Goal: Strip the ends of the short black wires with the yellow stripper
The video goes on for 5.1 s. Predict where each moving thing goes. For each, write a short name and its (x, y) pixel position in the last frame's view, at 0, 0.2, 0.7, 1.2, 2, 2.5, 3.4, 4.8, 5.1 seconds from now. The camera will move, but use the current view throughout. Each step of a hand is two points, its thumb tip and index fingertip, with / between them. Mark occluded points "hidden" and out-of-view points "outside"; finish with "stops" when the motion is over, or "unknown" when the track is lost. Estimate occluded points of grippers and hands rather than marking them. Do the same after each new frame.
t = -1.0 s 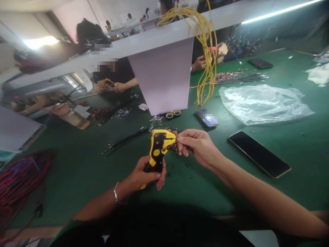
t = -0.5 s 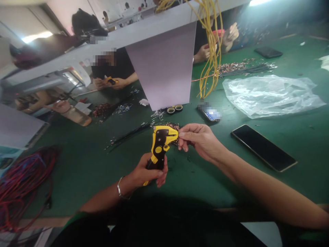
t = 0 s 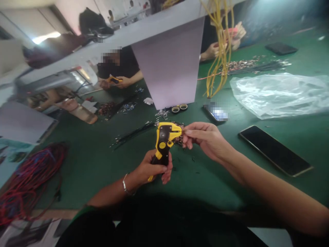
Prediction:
yellow and black wire stripper: (163, 143) (156, 140) (159, 140) (163, 143) (163, 143) (166, 140) (207, 136) (207, 142) (208, 142)
short black wire: (184, 131) (173, 137) hidden hidden hidden hidden hidden hidden hidden
left hand: (166, 171)/(168, 163) (164, 164)/(164, 156) (167, 157)/(161, 147) (173, 164)/(165, 146) (177, 169)/(171, 147) (179, 169)/(169, 138) (164, 141)/(170, 140) (167, 140)/(168, 141) (167, 138)/(166, 140)
right hand: (180, 132)/(181, 133) (174, 139)/(174, 138) (156, 165)/(155, 150) (159, 165)/(159, 157) (160, 166)/(160, 154) (161, 162)/(161, 152) (200, 142)/(196, 142) (198, 155)/(192, 145) (198, 154)/(192, 145)

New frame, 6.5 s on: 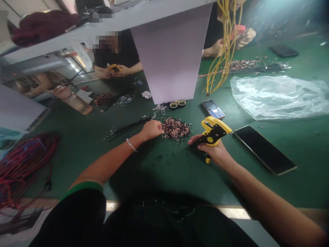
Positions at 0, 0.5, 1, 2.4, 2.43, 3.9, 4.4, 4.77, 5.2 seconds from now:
yellow and black wire stripper: (212, 135) (213, 135) (213, 135) (213, 136) (212, 136) (206, 141) (195, 131) (186, 134) (190, 135)
short black wire: hidden hidden hidden (172, 118) (172, 118) (167, 131) (166, 141) (170, 145) (173, 148)
left hand: (162, 131)/(161, 131) (161, 128)/(161, 130) (170, 137)/(173, 132) (173, 119)/(172, 119) (173, 119)/(172, 119) (167, 129)/(164, 128) (165, 142)/(165, 140) (170, 147)/(170, 148) (171, 151)/(172, 149)
right hand: (198, 147)/(193, 140) (198, 146)/(195, 139) (199, 146)/(195, 140) (199, 146)/(195, 140) (199, 146)/(195, 140) (195, 153)/(189, 141) (176, 144)/(177, 142) (170, 146)/(172, 143) (173, 149)/(174, 145)

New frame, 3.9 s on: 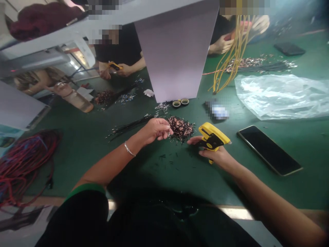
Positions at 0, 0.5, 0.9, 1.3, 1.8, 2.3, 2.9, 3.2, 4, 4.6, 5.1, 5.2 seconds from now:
yellow and black wire stripper: (211, 141) (200, 131) (191, 134) (195, 135) (194, 134) (185, 141) (185, 142) (187, 141) (184, 143) (186, 137) stops
short black wire: (170, 130) (170, 140) (175, 144) (177, 147) (167, 138) (164, 132) (167, 134) (166, 132) (163, 130) (165, 129) stops
left hand: (171, 128)/(168, 127) (169, 142)/(169, 139) (174, 147)/(174, 148) (175, 151)/(176, 149) (167, 138)/(167, 140) (162, 132)/(164, 133) (166, 134)/(167, 135) (166, 132)/(166, 135) (161, 130)/(163, 131) (163, 131)/(166, 131) (165, 133)/(167, 132) (166, 132)/(167, 132)
right hand: (199, 153)/(193, 141) (181, 144)/(182, 141) (174, 145)/(176, 143) (177, 148)/(178, 145) (179, 151)/(178, 147) (179, 160)/(173, 154) (181, 162)/(172, 156) (183, 161)/(173, 154) (183, 165)/(171, 150) (180, 156)/(171, 142) (177, 154)/(171, 144) (177, 155)/(171, 144)

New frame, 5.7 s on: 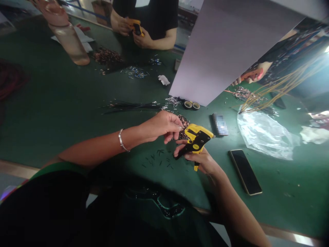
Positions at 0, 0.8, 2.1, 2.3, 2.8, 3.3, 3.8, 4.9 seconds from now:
yellow and black wire stripper: (197, 143) (197, 142) (196, 145) (196, 146) (195, 148) (199, 147) (213, 143) (213, 145)
short black wire: (184, 128) (184, 128) (182, 130) (182, 131) (182, 132) (182, 129) (182, 138) (183, 148)
left hand: (184, 130)/(181, 130) (183, 131)/(184, 131) (181, 132)/(183, 133) (181, 131)/(183, 133) (179, 131)/(181, 134) (178, 129)/(179, 132) (179, 137)/(181, 140) (180, 144)/(181, 150)
right hand: (185, 157)/(178, 143) (185, 159)/(177, 145) (178, 154)/(181, 155) (177, 154)/(181, 157) (176, 154)/(181, 156) (181, 157)/(181, 154) (193, 149)/(192, 146) (191, 148)/(192, 148)

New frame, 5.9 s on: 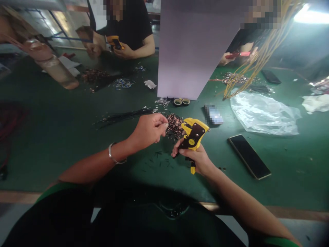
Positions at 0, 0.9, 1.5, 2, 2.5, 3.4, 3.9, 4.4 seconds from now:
short black wire: (168, 123) (180, 124) (181, 124) (183, 126) (183, 127) (186, 135) stops
left hand: (168, 125)/(167, 127) (179, 128)/(179, 129) (179, 125)/(179, 127) (181, 128)/(182, 130) (179, 130)/(181, 128) (185, 140)/(185, 139) stops

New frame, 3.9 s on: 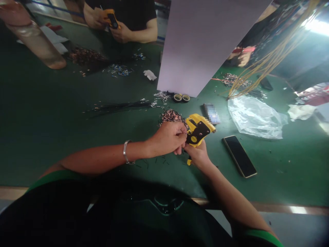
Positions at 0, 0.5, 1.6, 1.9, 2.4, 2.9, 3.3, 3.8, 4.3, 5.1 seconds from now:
short black wire: (187, 134) (186, 135) (186, 131) (185, 130) (184, 128) (178, 118) stops
left hand: (184, 139)/(186, 138) (183, 139)/(186, 138) (182, 136)/(185, 136) (183, 135)/(185, 135) (179, 129)/(183, 127) (178, 118)/(178, 119) (179, 122)/(179, 122) (180, 123)/(179, 122) (179, 122)/(179, 122) (180, 122)/(177, 120)
right hand: (178, 143)/(180, 148) (177, 142)/(179, 147) (178, 137)/(180, 143) (177, 136)/(180, 143) (180, 135)/(181, 140) (179, 146)/(179, 142) (179, 148)/(179, 144) (177, 149)/(178, 147) (176, 147)/(179, 148) (178, 147)/(179, 145)

